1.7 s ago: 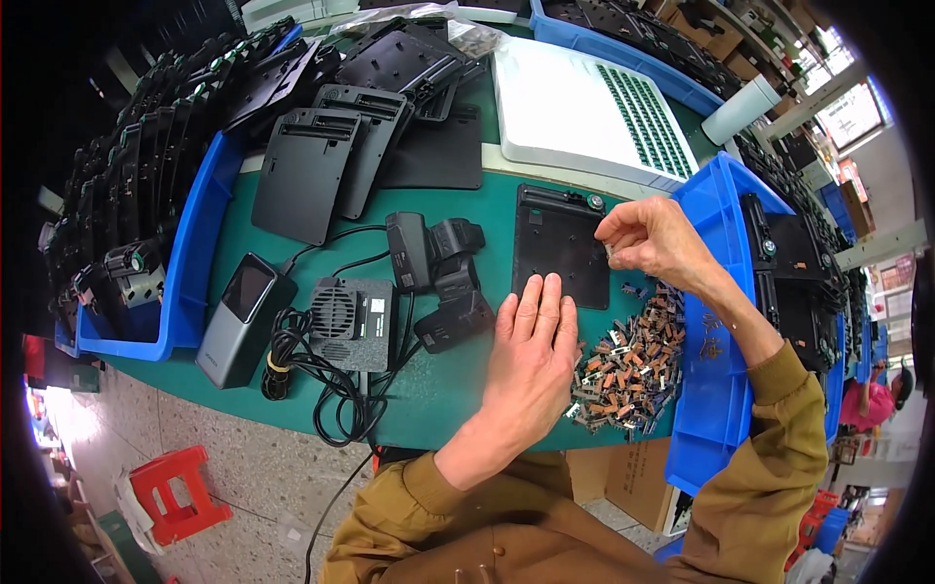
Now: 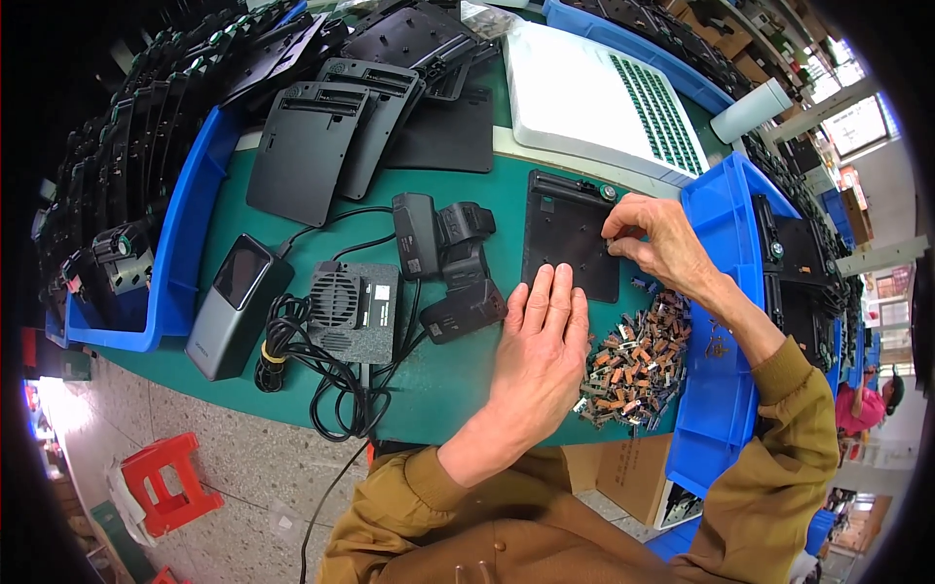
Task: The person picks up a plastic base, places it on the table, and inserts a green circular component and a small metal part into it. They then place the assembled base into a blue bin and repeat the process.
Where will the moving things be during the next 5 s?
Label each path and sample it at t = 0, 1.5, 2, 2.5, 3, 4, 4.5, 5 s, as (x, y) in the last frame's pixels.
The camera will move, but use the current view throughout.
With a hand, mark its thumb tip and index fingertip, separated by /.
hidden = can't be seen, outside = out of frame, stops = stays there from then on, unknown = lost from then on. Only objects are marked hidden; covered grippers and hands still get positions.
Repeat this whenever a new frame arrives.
black plastic base: (571, 235) (582, 230) (833, 282) (797, 408) (782, 394) hidden hidden hidden
small metal part: (611, 242) (618, 235) (847, 315) (795, 437) (779, 418) hidden hidden hidden
right hand: (616, 248)/(616, 234) (608, 195)/(591, 166) (862, 286)/(865, 246) (811, 424)/(823, 407) (802, 410)/(808, 398) (624, 214)/(626, 191) (390, 128)/(399, 89) (358, 105)/(372, 104)

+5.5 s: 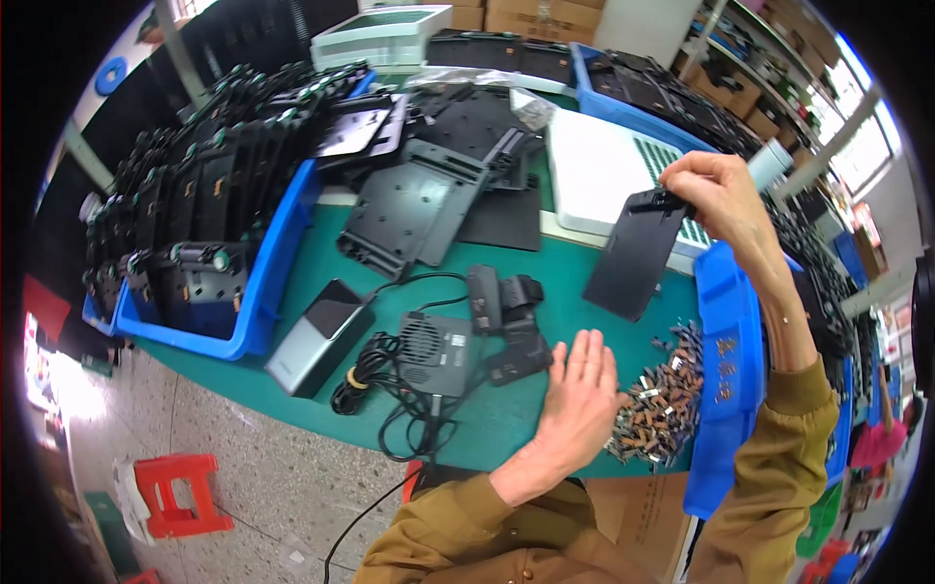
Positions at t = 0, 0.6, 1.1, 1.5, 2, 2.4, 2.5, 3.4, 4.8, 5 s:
black plastic base: (637, 254) (624, 321) (606, 315) stops
green circular component: (657, 288) (657, 288) (655, 281) (653, 276) (651, 270) (634, 266) (632, 267) stops
left hand: (621, 396)/(605, 350) (610, 381)/(581, 311) (591, 373)/(578, 320) (568, 383)/(593, 336) stops
right hand: (670, 182)/(662, 186) (589, 248)/(619, 261) (557, 244)/(582, 254) (641, 282)/(639, 267) (650, 281)/(645, 263) (638, 277)/(633, 260) (636, 280)/(631, 262) (640, 275)/(629, 261) (648, 274)/(644, 261) (660, 331)/(654, 310)

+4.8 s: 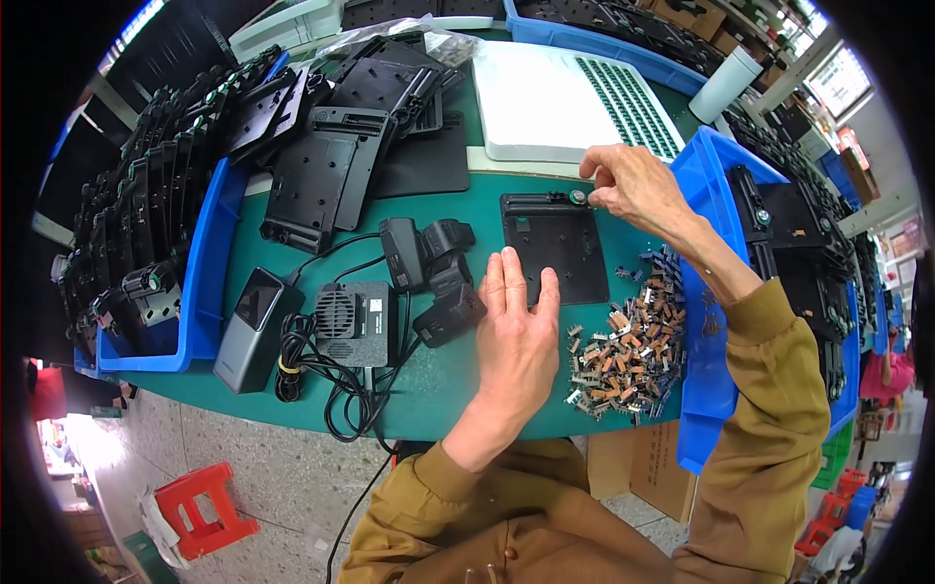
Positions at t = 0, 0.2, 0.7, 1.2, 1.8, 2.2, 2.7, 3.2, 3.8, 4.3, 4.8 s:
black plastic base: (554, 248) (554, 248) (554, 248) (554, 248) (554, 248) (554, 248) (554, 248) (554, 248) (554, 248) (549, 247) (622, 204)
small metal part: hidden hidden (603, 252) (591, 247) (588, 238) (590, 241) (589, 242) (587, 241) (588, 241) (591, 241) (659, 206)
right hand: (597, 196)/(590, 182) (623, 259)/(611, 236) (613, 263)/(603, 250) (598, 251)/(586, 243) (593, 245)/(587, 231) (593, 251)/(593, 235) (596, 248)/(594, 232) (602, 241)/(599, 229) (593, 217)/(591, 191) (580, 215)/(566, 187) (664, 167)/(656, 135)

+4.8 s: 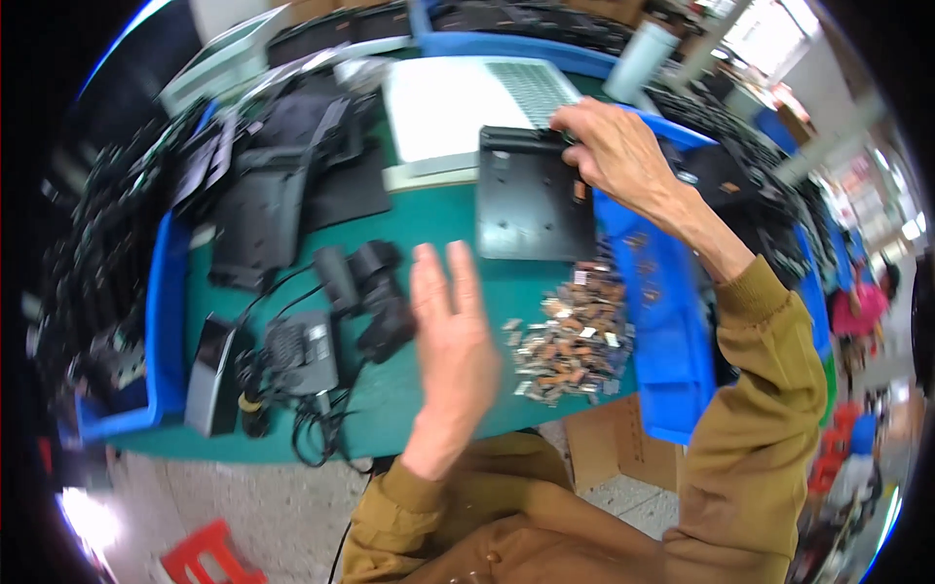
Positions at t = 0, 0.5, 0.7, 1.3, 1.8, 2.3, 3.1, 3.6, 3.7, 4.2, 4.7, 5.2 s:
black plastic base: (535, 194) (802, 282) (776, 325) (753, 318) hidden hidden hidden hidden hidden hidden hidden hidden
black plastic base: (248, 228) (248, 228) (248, 228) (248, 228) (248, 228) (248, 228) (235, 237) (245, 222) (244, 223) (207, 223) (272, 170) (473, 222)
small metal part: (579, 190) (818, 309) (790, 346) (758, 343) hidden hidden hidden hidden hidden hidden hidden hidden
left hand: (467, 318)/(454, 245) (452, 318)/(442, 251) (452, 318)/(444, 252) (457, 320)/(445, 255) (474, 328)/(466, 269) (493, 328)/(482, 270) (507, 335)/(494, 315) (521, 330)/(512, 289) (520, 331)/(509, 292) (495, 335)/(484, 303) (487, 329)/(477, 272) (486, 326)/(474, 289)
right hand: (579, 152)/(566, 123) (827, 294)/(833, 270) (804, 331)/(811, 316) (785, 337)/(790, 326) (707, 250)/(708, 223) (315, 193)/(327, 157) (284, 272)/(258, 275) (271, 273)/(219, 285) (271, 273)/(217, 287) (246, 255)/(170, 251) (290, 140)/(334, 56) (448, 182)/(496, 173)

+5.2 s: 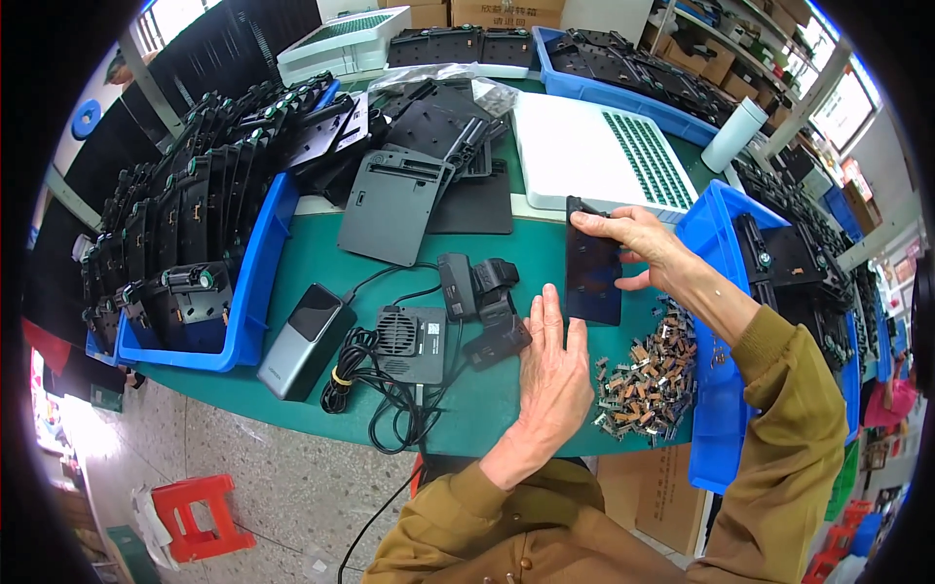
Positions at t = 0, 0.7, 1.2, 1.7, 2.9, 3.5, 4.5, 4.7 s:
black plastic base: (593, 263) (588, 274) stops
green circular component: hidden hidden hidden hidden (650, 200) (613, 209) (616, 218) (606, 228)
right hand: (576, 221)/(607, 220) (612, 257)/(619, 234) (662, 181)/(655, 173) (657, 206)/(657, 196) (663, 202)/(659, 198) (616, 201)/(605, 199) (622, 213)/(611, 208) (611, 223)/(603, 218)

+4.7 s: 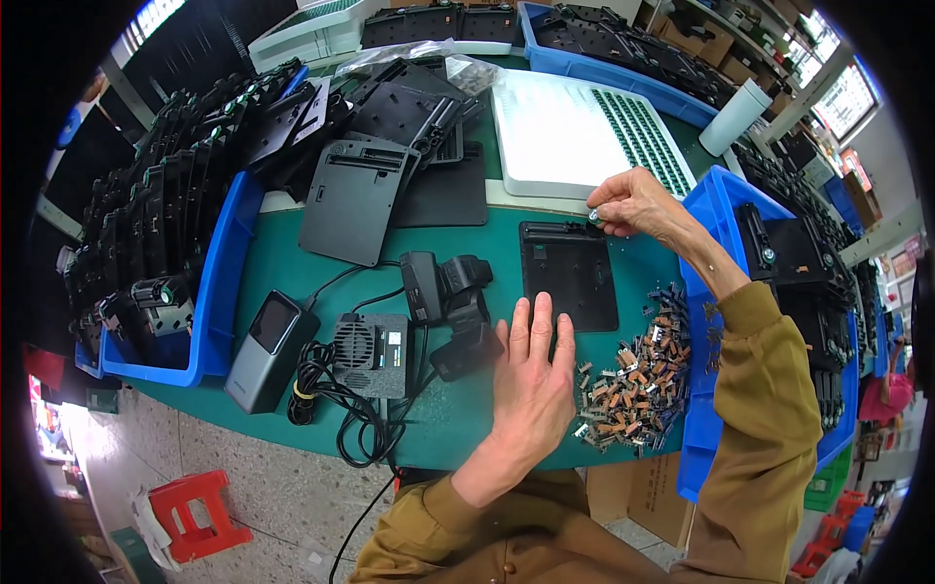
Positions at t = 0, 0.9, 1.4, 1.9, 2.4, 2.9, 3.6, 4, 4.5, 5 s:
green circular component: (595, 216) (595, 229) (597, 227) (595, 228) (595, 228) (595, 228) (601, 233) stops
right hand: (600, 211)/(591, 205) (613, 236)/(594, 216) (606, 236)/(600, 218) (614, 224)/(603, 206) (619, 236)/(610, 222) (634, 239)/(628, 232) (620, 229)/(608, 219) (608, 238)/(605, 227) (648, 197)/(647, 183) (661, 289)/(653, 278)

